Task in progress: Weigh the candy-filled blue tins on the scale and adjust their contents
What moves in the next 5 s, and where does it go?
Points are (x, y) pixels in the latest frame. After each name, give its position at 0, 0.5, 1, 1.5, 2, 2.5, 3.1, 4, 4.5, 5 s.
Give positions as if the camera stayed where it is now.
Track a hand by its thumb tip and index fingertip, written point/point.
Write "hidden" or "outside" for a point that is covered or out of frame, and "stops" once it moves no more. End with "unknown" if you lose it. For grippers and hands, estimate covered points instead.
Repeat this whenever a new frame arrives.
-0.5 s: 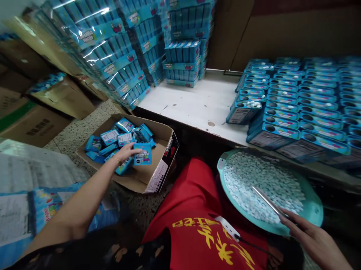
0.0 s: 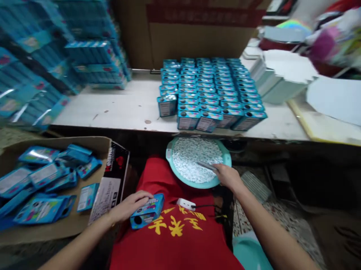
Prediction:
narrow metal scoop: (207, 167) (189, 156) (203, 152) (205, 152) (194, 161) (199, 154) (210, 162) (196, 153) (209, 155) (192, 160)
blue candy tin: (147, 211) (155, 182) (185, 152) (187, 153) (171, 147) (185, 152) (182, 150) (184, 152) (182, 151) (172, 148)
left hand: (147, 199)/(154, 196) (153, 189)/(153, 178) (185, 157)/(185, 149) (185, 159)/(188, 150) (172, 152)/(168, 144) (184, 157)/(186, 148) (180, 155)/(180, 146) (183, 157)/(186, 149) (180, 156)/(180, 147) (173, 153)/(170, 145)
right hand: (215, 170)/(212, 167) (190, 160)/(189, 156) (213, 158)/(209, 154) (217, 156)/(214, 156) (196, 163)/(194, 159) (208, 158)/(204, 154) (215, 165)/(213, 162) (205, 157)/(202, 155) (218, 161)/(215, 157) (198, 165)/(195, 161)

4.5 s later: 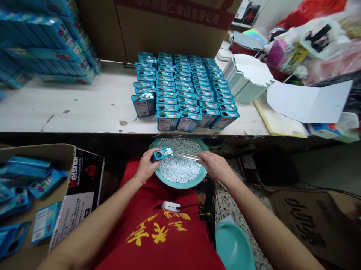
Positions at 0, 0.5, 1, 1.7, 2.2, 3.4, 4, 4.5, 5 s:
narrow metal scoop: (189, 157) (174, 162) (176, 157) (189, 159) (176, 164) (189, 152) (191, 160) (182, 165) (183, 169)
blue candy tin: (162, 154) (151, 153) (164, 156) (161, 156) (153, 153) (167, 156) (137, 115) (142, 110) (142, 110)
left hand: (160, 160)/(160, 151) (152, 159)/(149, 149) (163, 161)/(164, 152) (159, 162)/(158, 152) (154, 159)/(151, 151) (162, 163)/(165, 154) (138, 119)/(133, 109) (105, 130)/(88, 115) outside
right hand: (198, 162)/(195, 158) (180, 166)/(177, 162) (184, 161)/(181, 157) (197, 163)/(195, 159) (181, 168)/(179, 164) (201, 158)/(198, 152) (202, 167)/(197, 164) (188, 175)/(187, 170) (188, 175)/(187, 173)

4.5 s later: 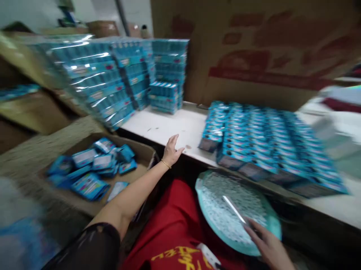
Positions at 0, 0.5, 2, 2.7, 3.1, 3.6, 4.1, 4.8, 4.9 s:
narrow metal scoop: (236, 211) (232, 217) (237, 219) (257, 198) (251, 199) (250, 209) (228, 204) (242, 199) (241, 199)
blue candy tin: hidden hidden (120, 162) (192, 235) (192, 214) (200, 189) (202, 184) (216, 190) (217, 190)
left hand: (181, 149)/(177, 136) (110, 169)/(108, 161) (111, 165)/(122, 161) (184, 233)/(195, 222) (189, 213)/(194, 201) (201, 194)/(199, 184) (201, 190)/(199, 180) (215, 195)/(220, 186) (215, 195)/(220, 187)
right hand: (244, 229)/(241, 222) (239, 229)/(238, 226) (243, 231)/(242, 226) (265, 214)/(262, 207) (260, 212)/(254, 202) (263, 223)/(255, 215) (232, 212)/(229, 204) (252, 207)/(245, 201) (253, 206)/(247, 202)

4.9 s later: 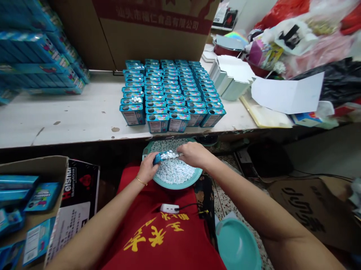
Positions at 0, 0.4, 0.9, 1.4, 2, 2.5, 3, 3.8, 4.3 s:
narrow metal scoop: (174, 155) (179, 155) (172, 161) (170, 155) (186, 159) (173, 160) (171, 158) (170, 161) (169, 157)
blue candy tin: (159, 157) (158, 157) (148, 155) (156, 157) (156, 155) (149, 154) (160, 158) (146, 156) (156, 158)
left hand: (158, 163)/(160, 154) (156, 162)/(157, 154) (148, 161)/(146, 153) (155, 163)/(158, 153) (153, 161)/(153, 152) (149, 160)/(147, 152) (156, 165)/(158, 155) (147, 162)/(143, 154) (155, 164)/(157, 154)
right hand: (181, 156)/(179, 155) (192, 159)/(188, 155) (179, 165)/(177, 161) (179, 158)/(177, 156) (192, 162)/(189, 160) (182, 165)/(178, 160) (177, 160)/(177, 160) (177, 166)/(175, 161) (178, 160)/(177, 159)

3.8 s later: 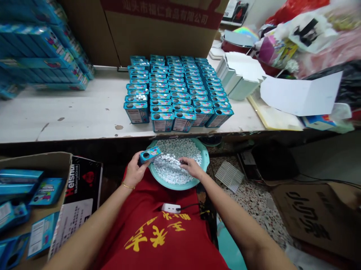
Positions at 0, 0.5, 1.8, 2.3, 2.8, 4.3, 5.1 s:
narrow metal scoop: (173, 161) (173, 157) (191, 167) (186, 172) (185, 170) (177, 166) (179, 155)
blue candy tin: (149, 155) (159, 158) (138, 121) stops
blue candy tin: (46, 191) (46, 191) (32, 198) (39, 188) (87, 184) (130, 195) (165, 155)
left hand: (150, 161)/(147, 153) (158, 164)/(160, 154) (50, 185)/(38, 178) (49, 196)/(29, 184) (58, 182)/(95, 169) (134, 205)/(141, 185) (164, 161)/(167, 151)
right hand: (180, 166)/(178, 161) (183, 161)/(181, 159) (202, 175)/(198, 170) (193, 178)/(192, 175) (191, 175)/(190, 171) (177, 168)/(174, 165) (188, 159)/(185, 155)

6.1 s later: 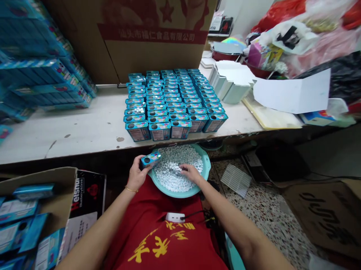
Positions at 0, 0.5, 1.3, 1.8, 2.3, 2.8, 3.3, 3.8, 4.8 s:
narrow metal scoop: (175, 169) (174, 163) (177, 171) (173, 163) (188, 168) (177, 166) (173, 165) (176, 164) (181, 172)
blue candy tin: (151, 160) (165, 164) (152, 162) (163, 164) (159, 163) (151, 162) (163, 165) (163, 164) (137, 139)
left hand: (151, 166)/(146, 157) (161, 170)/(163, 159) (153, 167)/(148, 160) (160, 170)/(161, 160) (155, 170)/(154, 160) (152, 167)/(148, 159) (158, 172)/(160, 161) (159, 171)/(160, 161) (130, 145)/(125, 132)
right hand: (182, 172)/(179, 167) (181, 165)/(180, 164) (182, 174)/(180, 169) (181, 166)/(181, 166) (194, 170)/(192, 168) (185, 172)/(181, 167) (181, 167)/(180, 166) (180, 167)/(181, 166) (193, 178)/(188, 173)

